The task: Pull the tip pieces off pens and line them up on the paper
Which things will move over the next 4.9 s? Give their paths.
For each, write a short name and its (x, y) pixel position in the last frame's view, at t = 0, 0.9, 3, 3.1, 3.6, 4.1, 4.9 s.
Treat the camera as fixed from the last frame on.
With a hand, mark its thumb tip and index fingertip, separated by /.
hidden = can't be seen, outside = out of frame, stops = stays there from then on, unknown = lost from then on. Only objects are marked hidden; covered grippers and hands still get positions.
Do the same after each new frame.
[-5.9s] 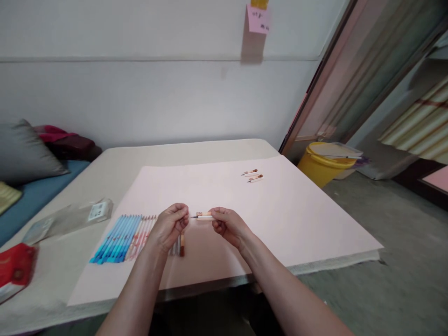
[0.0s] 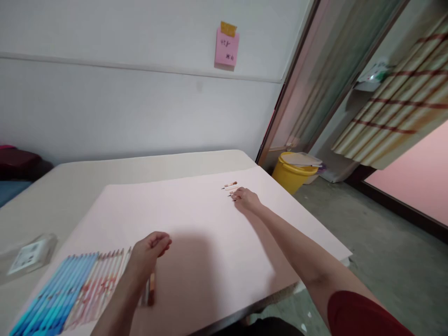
cream pen with brown end: (151, 288) (145, 297) (155, 271) (151, 264) (160, 256) stops
left hand: (169, 236)/(168, 238) (117, 256)/(123, 253) unknown
right hand: (237, 197)/(233, 198) (149, 311)/(146, 299) (156, 279)/(161, 268) (157, 280)/(160, 271) (172, 253)/(162, 266) (166, 264)/(165, 277) (167, 264)/(168, 277)

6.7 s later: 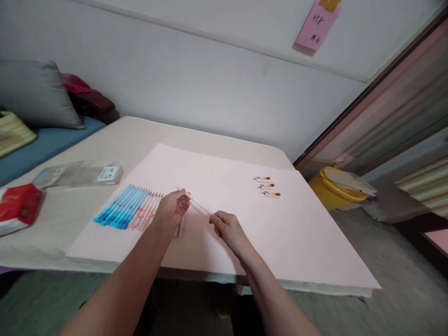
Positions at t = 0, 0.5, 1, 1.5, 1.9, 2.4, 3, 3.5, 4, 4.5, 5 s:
cream pen with brown end: (207, 212) (215, 215) (223, 211) (223, 211) (221, 211) (221, 212) (224, 210) (220, 214) (222, 209) stops
cream pen tip piece: (184, 193) (193, 197) (187, 195) (189, 197) (190, 198) (190, 198) (189, 198) stops
right hand: (212, 216)/(210, 225) (218, 210)/(218, 217) (228, 211)/(229, 212) (227, 211)/(228, 212) (226, 212)/(228, 212) (226, 212)/(227, 213) (228, 211)/(229, 212) (225, 213)/(226, 218) (227, 208)/(227, 213) stops

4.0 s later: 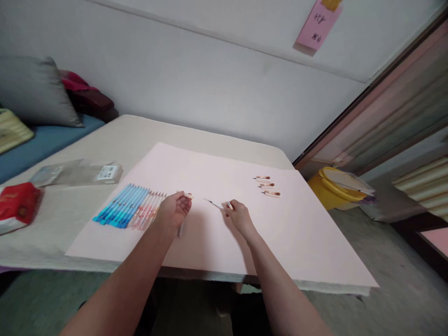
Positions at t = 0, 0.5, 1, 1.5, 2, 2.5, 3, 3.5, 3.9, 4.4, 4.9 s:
cream pen tip piece: (187, 195) (187, 195) (188, 195) (187, 194) (184, 193) (186, 195) (188, 195) (189, 196) (193, 200) (199, 204) (201, 203)
left hand: (185, 193)/(183, 193) (186, 193)/(184, 192) (185, 193)/(183, 192) (185, 192)/(183, 192) (181, 192)/(179, 192) (183, 193)/(182, 192) (185, 193)/(184, 192) (185, 194)/(185, 193) (190, 197)/(190, 197) (197, 203)/(198, 200) (199, 201)/(199, 199)
right hand: (227, 207)/(227, 212) (228, 206)/(228, 210) (226, 206)/(227, 209) (221, 206)/(221, 208) (220, 202)/(221, 203) (220, 210)/(220, 211) (220, 211)/(220, 211) (221, 211)/(221, 212) (222, 211)/(221, 213) (223, 211)/(221, 211) (230, 206)/(230, 208)

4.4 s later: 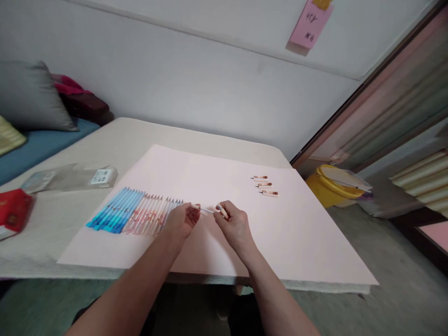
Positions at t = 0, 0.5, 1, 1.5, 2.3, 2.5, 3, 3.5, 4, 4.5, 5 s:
cream pen with brown end: (216, 213) (220, 207) (215, 213) (216, 218) (206, 216) (207, 213) (257, 202) (271, 200) stops
cream pen tip piece: (195, 206) (197, 205) (208, 211) (210, 220) hidden hidden hidden hidden hidden hidden hidden
left hand: (193, 205)/(194, 202) (195, 204)/(195, 201) (208, 208)/(207, 206) (209, 213)/(206, 211) (215, 219)/(213, 217) (217, 218)/(215, 215) (209, 210)/(207, 209) (211, 210)/(211, 207) (212, 210)/(211, 207) (210, 207)/(208, 205) (193, 194)/(192, 191)
right hand: (218, 213)/(217, 212) (226, 207)/(226, 210) (217, 212)/(217, 218) (221, 209)/(217, 210) (212, 222)/(207, 216) (212, 220)/(208, 214) (264, 206)/(258, 205) (277, 203)/(270, 201) (278, 202)/(271, 200) (286, 205)/(281, 200) (242, 208)/(238, 204)

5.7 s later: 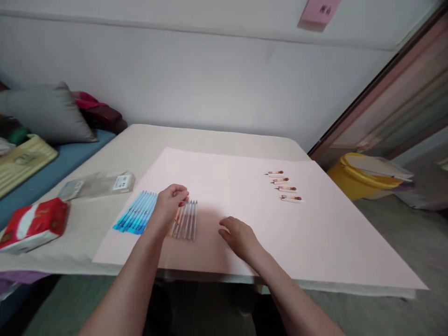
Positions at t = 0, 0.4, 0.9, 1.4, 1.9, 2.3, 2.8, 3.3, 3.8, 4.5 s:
gray pen: (195, 220) (196, 218) (211, 208) (221, 212) stops
left hand: (187, 193)/(186, 192) (199, 217)/(200, 214) (217, 212)/(213, 215) (219, 200)/(220, 199) (218, 201)/(218, 199) (219, 201)/(218, 199) (219, 203)/(217, 197) stops
right hand: (223, 229)/(220, 224) (227, 232)/(226, 230) (227, 224)/(223, 218) (228, 221)/(225, 220) (224, 215)/(222, 224) stops

